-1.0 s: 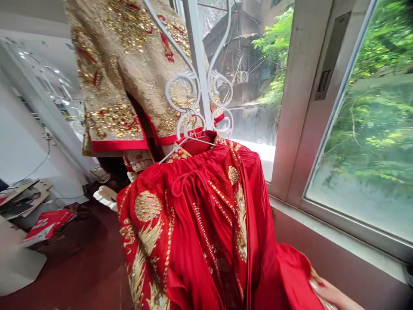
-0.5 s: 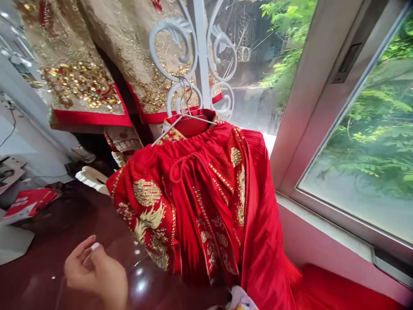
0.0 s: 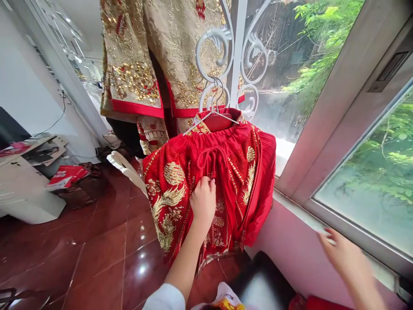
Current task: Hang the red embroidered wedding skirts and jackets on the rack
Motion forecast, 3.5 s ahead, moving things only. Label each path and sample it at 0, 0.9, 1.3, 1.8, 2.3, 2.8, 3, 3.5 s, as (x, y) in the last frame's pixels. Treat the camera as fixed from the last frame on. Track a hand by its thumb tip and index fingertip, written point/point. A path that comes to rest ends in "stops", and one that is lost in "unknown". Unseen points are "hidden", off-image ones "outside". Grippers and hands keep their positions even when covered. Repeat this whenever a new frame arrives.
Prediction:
red embroidered pleated skirt: (213, 191) (214, 201) (219, 210) (218, 207) (218, 202) (217, 202) (217, 206) (215, 200)
left hand: (212, 182)/(211, 183) (209, 268)/(211, 271) (214, 175)/(221, 162) (204, 300)/(200, 296) (216, 192)/(214, 193) (210, 204)/(206, 213) (214, 209)/(207, 213) (213, 209)/(204, 216)
right hand: (310, 224)/(313, 225) (208, 169)/(215, 160) (236, 163)/(229, 166) (278, 279)/(266, 274) (219, 188)/(218, 192) (224, 204)/(230, 218) (220, 213)/(219, 220) (216, 219)/(217, 230)

